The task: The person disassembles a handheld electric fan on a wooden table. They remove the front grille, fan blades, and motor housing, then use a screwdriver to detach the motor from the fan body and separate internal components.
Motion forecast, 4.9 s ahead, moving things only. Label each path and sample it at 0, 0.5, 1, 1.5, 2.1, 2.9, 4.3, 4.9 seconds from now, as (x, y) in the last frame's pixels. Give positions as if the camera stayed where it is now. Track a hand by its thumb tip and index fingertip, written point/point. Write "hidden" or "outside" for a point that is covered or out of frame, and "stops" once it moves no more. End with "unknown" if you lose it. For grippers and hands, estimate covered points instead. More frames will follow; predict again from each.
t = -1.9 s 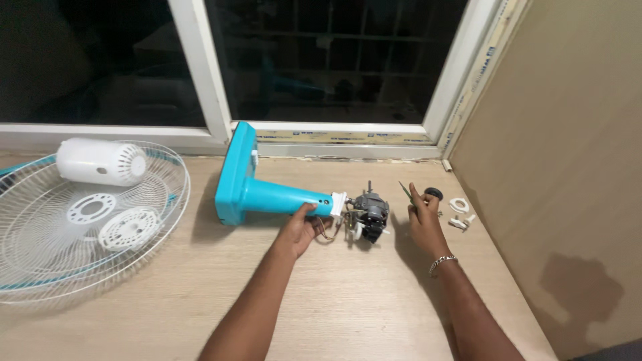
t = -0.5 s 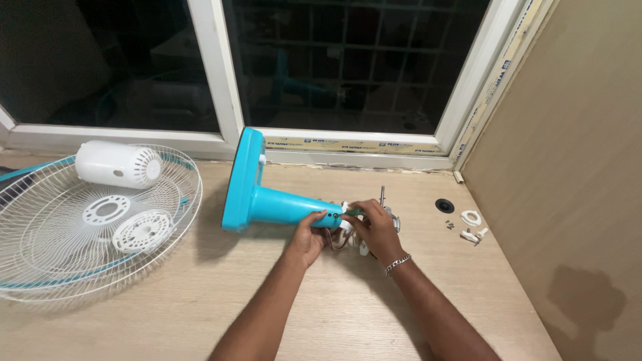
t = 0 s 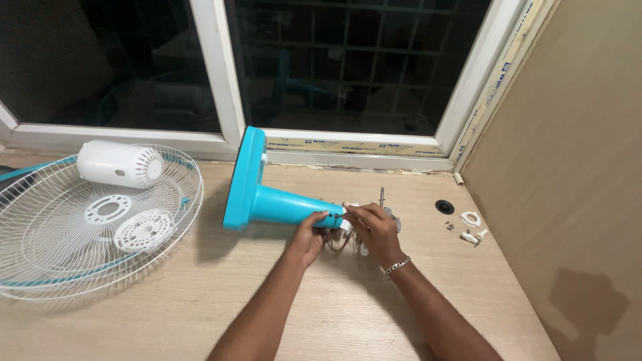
right hand: (347, 219)/(346, 205) (340, 229)/(334, 213) (347, 223)/(346, 207) (351, 224)/(346, 213) (350, 223)/(349, 206) (350, 222)/(351, 209) (350, 230)/(348, 217) (352, 222)/(352, 209)

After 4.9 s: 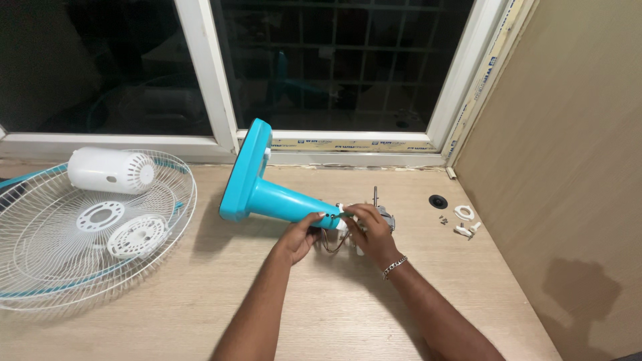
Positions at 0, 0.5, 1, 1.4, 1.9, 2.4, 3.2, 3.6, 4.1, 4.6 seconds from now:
metal fan motor with white bracket: (378, 219) (378, 219) (378, 219) (378, 219) (378, 219) (378, 219) (378, 219) (378, 219) (370, 232) (369, 233)
green-handled screwdriver: (345, 215) (345, 215) (344, 215) (344, 216) (343, 218) (347, 214) (347, 212) (355, 222) (382, 202) (380, 203)
right hand: (346, 220)/(345, 208) (348, 222)/(343, 210) (343, 228)/(344, 212) (342, 225)/(341, 211) (341, 225)/(337, 213) (345, 222)/(344, 206) (345, 222)/(347, 197) (341, 228)/(339, 203) (372, 199)/(367, 202) (369, 198)/(367, 204)

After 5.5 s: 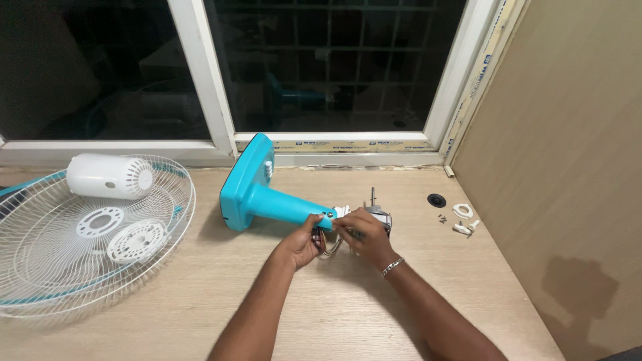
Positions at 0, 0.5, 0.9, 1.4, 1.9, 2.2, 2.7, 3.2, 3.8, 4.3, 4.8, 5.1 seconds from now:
metal fan motor with white bracket: (376, 222) (357, 230) stops
green-handled screwdriver: (352, 231) (336, 227) (341, 211) (375, 199) (367, 197) (351, 195) (342, 202) (341, 207) (340, 209) (338, 210) (347, 208) (346, 205)
small metal bolt: (330, 215) (339, 205) (346, 199) (354, 190) (348, 186) (333, 189) (322, 201) (326, 207) (327, 208) (325, 208) (329, 205) (329, 203)
left hand: (322, 213)/(324, 221) (322, 220)/(330, 223) (324, 219)/(327, 225) (327, 230)/(319, 226) (318, 213)/(326, 203) (317, 201)/(311, 187) (318, 208)/(303, 197) (321, 211)/(307, 199) (321, 212)/(312, 201) (324, 215)/(310, 198) (321, 208)/(311, 193) (324, 210)/(317, 194)
right hand: (338, 229)/(335, 222) (344, 231)/(329, 211) (342, 215)/(341, 204) (357, 197)/(357, 197) (354, 193)/(348, 185) (339, 194)/(334, 186) (335, 207)/(328, 196) (337, 213)/(333, 202) (338, 214)/(333, 205) (337, 216)/(333, 207) (340, 211)/(335, 203) (340, 210)/(334, 201)

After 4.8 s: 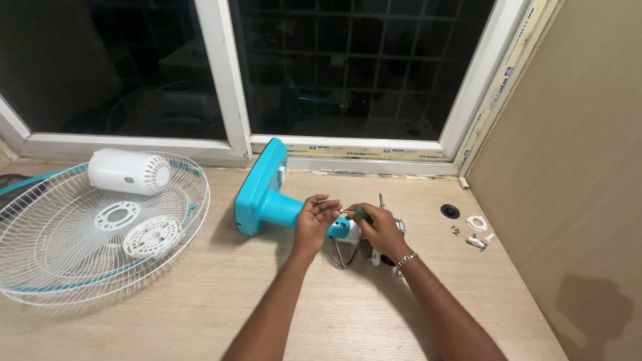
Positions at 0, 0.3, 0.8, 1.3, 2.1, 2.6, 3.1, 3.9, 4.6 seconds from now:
left hand: (337, 214)/(328, 198) (340, 216)/(333, 200) (340, 216)/(340, 209) stops

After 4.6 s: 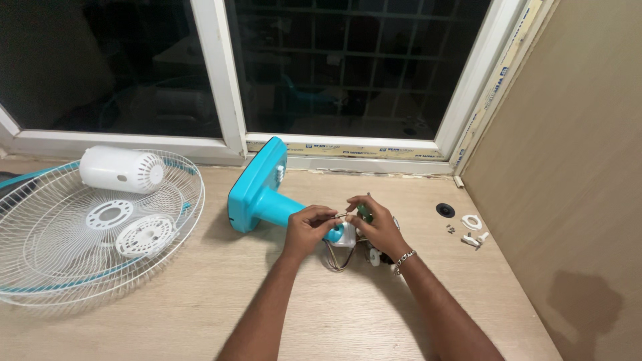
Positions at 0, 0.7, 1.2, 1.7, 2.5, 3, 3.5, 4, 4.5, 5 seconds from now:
green-handled screwdriver: (365, 212) (364, 212) (359, 215) (361, 214) (362, 217) (359, 217) (364, 211) (363, 211) (358, 215) (408, 209)
small metal bolt: (342, 215) (343, 214) (343, 216) (344, 219) (343, 218) (343, 217) (344, 217) (344, 218) (344, 218) (395, 203)
left hand: (338, 222)/(336, 213) (338, 222)/(336, 215) (339, 223)/(337, 216) (340, 225)/(339, 218) (340, 225)/(339, 217) (339, 223)/(338, 216) (340, 224)/(339, 217) (340, 224)/(340, 216) (341, 225)/(341, 218) (356, 236)/(352, 223)
right hand: (351, 219)/(351, 207) (350, 216)/(348, 212) (349, 218)/(345, 217) (349, 216)/(346, 217) (350, 223)/(349, 219) (347, 224)/(348, 217) (350, 216)/(351, 213) (353, 214)/(352, 211) (350, 220)/(353, 213) (396, 215)/(397, 208)

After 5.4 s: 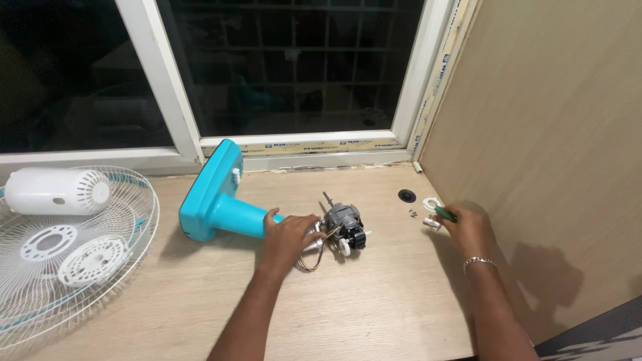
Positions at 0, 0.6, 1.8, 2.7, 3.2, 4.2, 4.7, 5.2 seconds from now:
turquoise fan stand: (224, 210) (221, 208) (212, 205) stops
metal fan motor with white bracket: (343, 226) (343, 226) (336, 227) (337, 223) (332, 220) (325, 218) stops
green-handled screwdriver: (445, 214) (449, 224) (354, 211) (366, 200) (365, 230) (352, 227) (360, 218) (382, 212)
left hand: (324, 234)/(318, 219) (302, 220)/(303, 209) (240, 219)/(199, 214) (330, 265)/(331, 226) (326, 251)/(324, 225) (334, 248)/(322, 221) (326, 234)/(303, 207) (332, 229)/(318, 209)
right hand: (434, 218)/(441, 212) (448, 230)/(454, 225) (334, 231)/(353, 217) (345, 219)/(358, 199) (351, 252)/(357, 226) (341, 232)/(350, 223) (343, 227)/(351, 210) (379, 210)/(376, 210)

